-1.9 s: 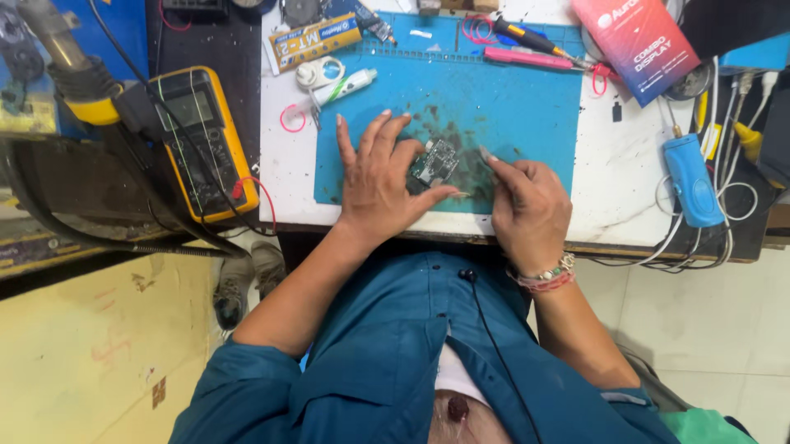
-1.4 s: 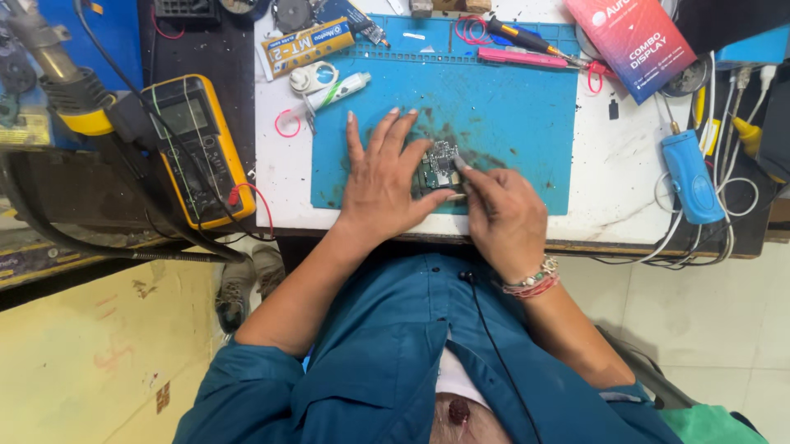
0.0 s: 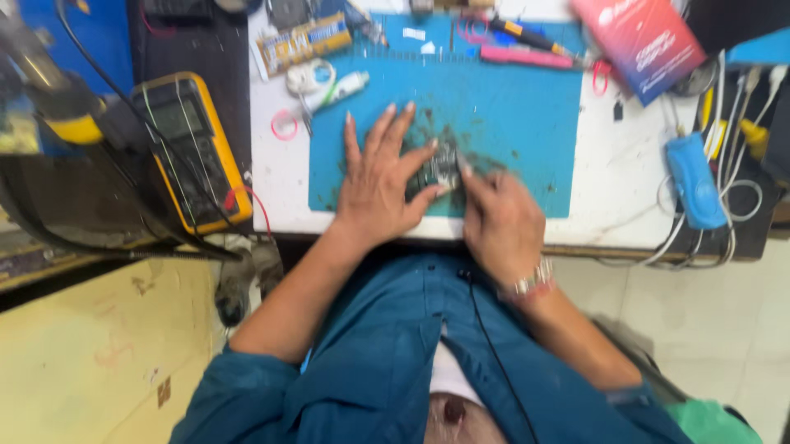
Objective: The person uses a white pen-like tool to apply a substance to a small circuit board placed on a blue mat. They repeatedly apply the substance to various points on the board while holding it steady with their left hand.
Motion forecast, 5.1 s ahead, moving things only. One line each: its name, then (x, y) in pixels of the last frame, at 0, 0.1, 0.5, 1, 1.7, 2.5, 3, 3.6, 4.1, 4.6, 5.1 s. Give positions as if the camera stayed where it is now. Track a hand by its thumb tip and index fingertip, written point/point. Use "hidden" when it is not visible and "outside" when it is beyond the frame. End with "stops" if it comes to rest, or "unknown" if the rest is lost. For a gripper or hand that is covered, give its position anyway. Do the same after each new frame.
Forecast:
white pen-like brush: (464, 165) (463, 165) (459, 145) (455, 169) (450, 152) (455, 179) (447, 156) (452, 140) (453, 166) (452, 161) (452, 153)

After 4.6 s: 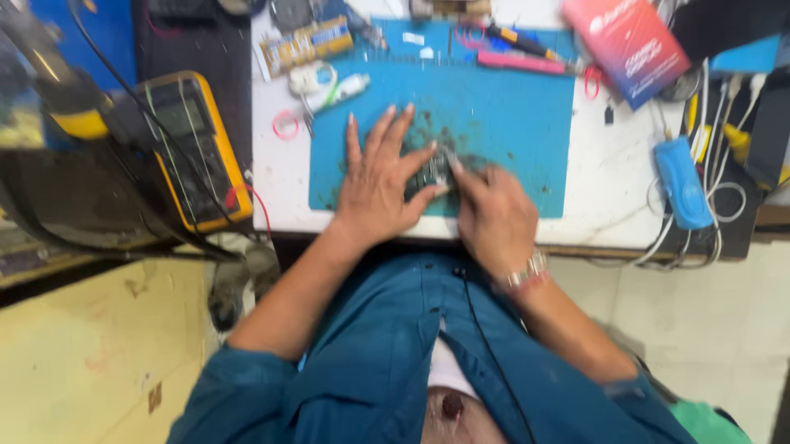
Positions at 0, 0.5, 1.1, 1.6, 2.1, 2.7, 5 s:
small green circuit board: (433, 170) (434, 174) (434, 172) (435, 171) (432, 171) (438, 168) (413, 172)
white pen-like brush: (453, 162) (452, 154) (453, 149) (451, 167) (449, 158) (452, 147) (541, 97)
left hand: (441, 194)/(432, 150) (439, 195)/(432, 152) (441, 194)/(432, 149) (440, 192)/(432, 148) (441, 196)/(432, 153) (441, 195)/(435, 149) (520, 338)/(528, 357)
right hand: (467, 191)/(454, 167) (466, 184)/(455, 160) (469, 183)/(455, 154) (462, 187)/(452, 161) (464, 196)/(451, 171) (468, 187)/(452, 159) (732, 133)/(738, 136)

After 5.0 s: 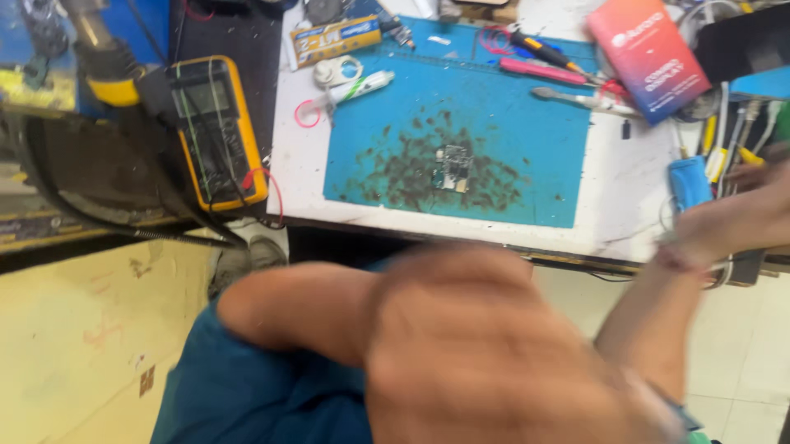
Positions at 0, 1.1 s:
small green circuit board: (452, 169) (456, 194)
left hand: (551, 339)/(554, 359) (473, 219)/(439, 160)
right hand: (753, 160)/(759, 163) (529, 209)/(531, 191)

